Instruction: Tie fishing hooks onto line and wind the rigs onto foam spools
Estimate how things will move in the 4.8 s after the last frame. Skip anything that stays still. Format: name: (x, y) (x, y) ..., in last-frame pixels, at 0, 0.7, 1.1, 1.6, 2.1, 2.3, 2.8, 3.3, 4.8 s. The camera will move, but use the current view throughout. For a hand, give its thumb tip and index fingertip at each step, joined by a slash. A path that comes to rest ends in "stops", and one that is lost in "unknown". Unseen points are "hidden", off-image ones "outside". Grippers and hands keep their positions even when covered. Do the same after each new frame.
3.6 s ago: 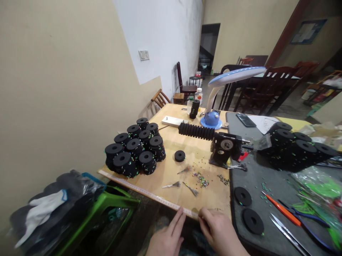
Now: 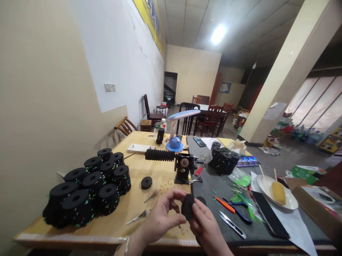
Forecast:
black foam spool: (188, 206) (176, 193) (176, 196) (181, 218) (178, 201) (183, 204) (190, 228) (178, 220) (175, 226)
left hand: (187, 219)/(186, 198) (172, 197)/(174, 183) (176, 204)/(174, 186) (183, 235)/(186, 212) (182, 204)/(179, 192) (189, 210)/(184, 198) (190, 231)/(190, 218) (181, 222)/(179, 222) (174, 220)/(174, 220)
right hand: (193, 203)/(187, 207) (182, 225)/(177, 238) unknown

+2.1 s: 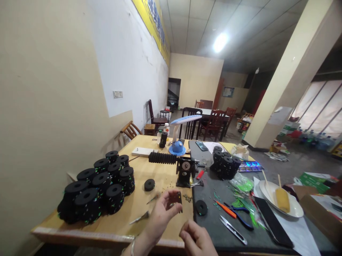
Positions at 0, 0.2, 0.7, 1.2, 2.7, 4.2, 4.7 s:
black foam spool: (178, 201) (183, 205) (189, 227) (178, 220) (175, 226) (172, 229) (174, 225)
left hand: (182, 204)/(179, 193) (188, 210)/(184, 200) (188, 229)/(190, 218) (180, 222)/(179, 222) (175, 220)/(174, 220) (171, 227)/(173, 218) (169, 222)/(172, 205)
right hand: (178, 231)/(185, 241) (189, 225)/(195, 236) (197, 214)/(195, 221) (181, 222)/(182, 225) (179, 230)/(181, 235) (181, 222)/(183, 232) (181, 219)/(181, 230)

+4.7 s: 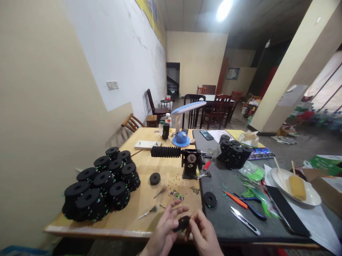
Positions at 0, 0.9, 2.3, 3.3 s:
black foam spool: (183, 223) (185, 228) (187, 234) (179, 238)
left hand: (178, 221)/(179, 202) (186, 233)/(184, 214) (189, 235)/(186, 226) (179, 236)/(173, 238)
right hand: (190, 218)/(191, 227) (189, 224)/(191, 232) (189, 225)/(188, 234) (196, 211)/(195, 215)

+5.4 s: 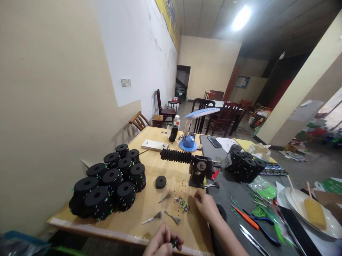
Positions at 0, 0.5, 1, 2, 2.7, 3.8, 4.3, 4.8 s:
black foam spool: hidden hidden (172, 241) (174, 244) (174, 248) (178, 246) stops
right hand: (198, 199)/(195, 199) (192, 199)/(188, 198) (191, 197)/(189, 199) (182, 237)/(179, 241) (185, 240)/(182, 246) (187, 234)/(183, 238) (183, 239)/(182, 243) (184, 241)/(182, 249)

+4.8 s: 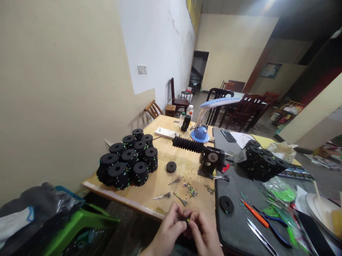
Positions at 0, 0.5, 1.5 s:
left hand: (187, 226)/(181, 219) (189, 219)/(181, 221) (190, 224)/(183, 230)
right hand: (191, 221)/(189, 227) (190, 226)/(185, 232) (193, 233)/(189, 238)

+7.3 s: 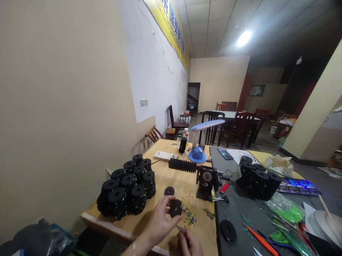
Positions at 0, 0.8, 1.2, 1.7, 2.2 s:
black foam spool: (176, 208) (195, 234) (209, 240) (206, 237) (206, 238)
left hand: (175, 215)/(177, 199) (194, 250)/(190, 252) outside outside (170, 241)/(170, 253)
right hand: (184, 228)/(181, 240) (193, 227)/(196, 238) (205, 232)/(209, 238) (203, 243)/(201, 230) outside

